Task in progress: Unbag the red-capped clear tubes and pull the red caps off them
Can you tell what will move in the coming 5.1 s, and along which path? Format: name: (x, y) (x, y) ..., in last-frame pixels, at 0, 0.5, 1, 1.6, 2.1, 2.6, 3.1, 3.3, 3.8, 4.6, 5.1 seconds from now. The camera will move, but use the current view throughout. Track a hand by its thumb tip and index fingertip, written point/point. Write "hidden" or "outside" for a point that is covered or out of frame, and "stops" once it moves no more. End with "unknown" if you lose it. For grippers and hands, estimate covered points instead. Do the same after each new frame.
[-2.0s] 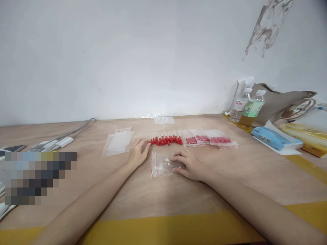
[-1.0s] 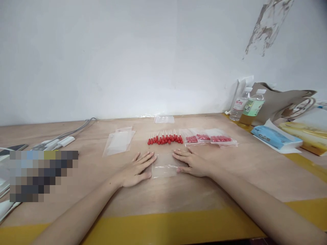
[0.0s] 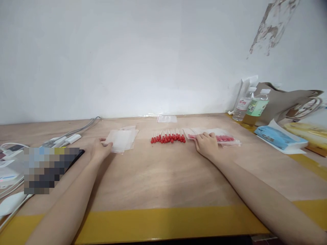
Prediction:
clear zip bag: (192, 136) (204, 152) (173, 159) (174, 158) (175, 158) (174, 160) (175, 161) (174, 162) (172, 160) stops
red-capped clear tubes: hidden hidden hidden hidden hidden hidden hidden hidden (169, 158) (159, 152) (145, 147)
left hand: (112, 143)/(106, 140) (143, 148)/(142, 146) (165, 159)/(166, 157) (165, 158)/(166, 154) (158, 159)/(164, 150) (160, 157)/(160, 162) (156, 160)/(162, 162) (156, 159)/(163, 158) (164, 157)/(167, 156) (154, 153)/(158, 150) (142, 147)/(142, 145)
right hand: (197, 139)/(197, 141) (197, 146)/(201, 152) (162, 156)/(165, 160) (165, 157)/(158, 156) (165, 154)/(164, 157) (165, 156)/(165, 159) (171, 149)/(169, 150) (176, 156)/(175, 153) (177, 162)/(177, 156) stops

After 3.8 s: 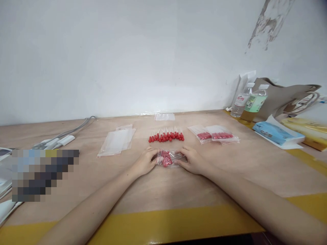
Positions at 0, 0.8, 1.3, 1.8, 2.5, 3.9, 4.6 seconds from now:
red-capped clear tubes: (168, 158) (157, 151) (143, 147) (148, 131) (152, 134) stops
red-capped clear tubes: hidden (170, 161) (170, 161) (170, 161) (170, 161) (169, 161) (160, 153)
left hand: (162, 157)/(166, 155) (153, 153)/(156, 150) (140, 147)/(140, 145) (146, 134)/(148, 130) (153, 135)/(154, 133) (162, 162)/(167, 159) (155, 154)/(158, 152)

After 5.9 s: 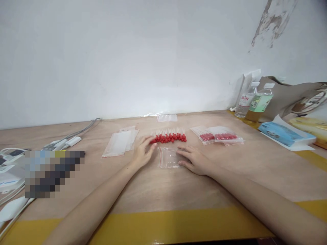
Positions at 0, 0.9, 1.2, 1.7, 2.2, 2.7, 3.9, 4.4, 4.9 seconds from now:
clear zip bag: (172, 158) (175, 162) (173, 163) (135, 133) (122, 140) (117, 142) stops
clear zip bag: (223, 134) (227, 134) (224, 132) (223, 134) (195, 170) (183, 170) (173, 170) (174, 177) (172, 163)
left hand: (156, 144)/(157, 138) (164, 158)/(163, 149) (162, 162)/(162, 149) (132, 138)/(128, 139) (120, 140)/(115, 134) (172, 164)/(168, 158) (167, 164)/(165, 160) (167, 161)/(165, 161) (158, 158)/(163, 158)
right hand: (181, 163)/(176, 152) (208, 139)/(203, 133) (218, 141)/(216, 137) (217, 132)/(218, 135) (181, 158)/(179, 151) (182, 172)/(178, 156) (167, 161)/(165, 164) (166, 163)/(165, 165) (175, 169)/(176, 160)

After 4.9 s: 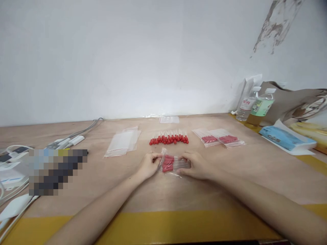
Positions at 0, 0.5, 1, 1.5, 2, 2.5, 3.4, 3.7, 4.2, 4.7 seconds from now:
red-capped clear tubes: hidden hidden (172, 162) (170, 161) (161, 158) (149, 151) (147, 140) stops
left hand: (161, 159)/(165, 159) (167, 165)/(168, 160) (169, 168)/(173, 161) (167, 163)/(170, 162) (160, 162)/(160, 154) (145, 151)/(145, 149) (149, 143)/(148, 138) (147, 141)/(147, 139) (160, 171)/(161, 165) (163, 159)/(164, 157)
right hand: (178, 170)/(179, 162) (180, 164)/(182, 160) stops

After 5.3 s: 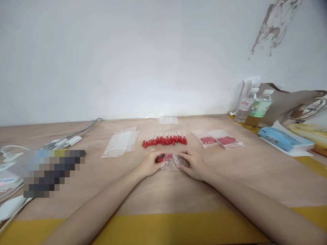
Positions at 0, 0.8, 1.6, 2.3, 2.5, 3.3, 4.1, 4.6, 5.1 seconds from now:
clear zip bag: (173, 161) (170, 162) (168, 162) (169, 162) (169, 162) (168, 162) (171, 164) (170, 162) (131, 135)
red-capped clear tubes: (166, 157) (161, 159) (142, 151) (148, 137) (149, 138) (149, 138) (149, 138) hidden hidden
single red-capped clear tube: hidden hidden (149, 158) (147, 170) (147, 170) (132, 144) (146, 140) (146, 140) hidden
left hand: (168, 161)/(169, 156) (160, 161)/(162, 159) (144, 154)/(145, 150) (145, 138)/(150, 136) (148, 140)/(153, 136) (132, 150)/(131, 149) (163, 175)/(171, 163) (159, 163)/(155, 151) (123, 138)/(119, 139)

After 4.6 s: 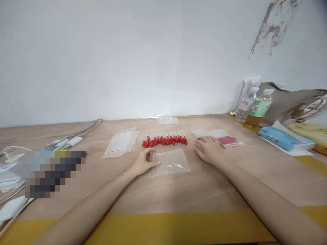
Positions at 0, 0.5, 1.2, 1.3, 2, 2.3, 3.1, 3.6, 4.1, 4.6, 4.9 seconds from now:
clear zip bag: (170, 162) (132, 136) (121, 142) stops
clear zip bag of red-capped tubes: (203, 135) (205, 138) (187, 169) (185, 176) (172, 171) stops
left hand: (159, 163)/(156, 151) (123, 139)/(120, 139) (144, 151)/(143, 147) (152, 158)/(152, 156) (159, 163)/(158, 159) (158, 165)/(157, 160) (161, 162)/(160, 161) (160, 161)/(159, 162) (160, 161)/(156, 164) (161, 158)/(157, 161) (162, 157)/(158, 161)
right hand: (197, 149)/(194, 142) (210, 143)/(209, 142) (190, 164)/(184, 160) (188, 173)/(180, 162) (162, 161)/(156, 158) (158, 162)/(155, 162) (160, 160)/(158, 161) (160, 158)/(160, 161) (162, 158)/(159, 158) (163, 156)/(161, 158) (163, 156)/(162, 157)

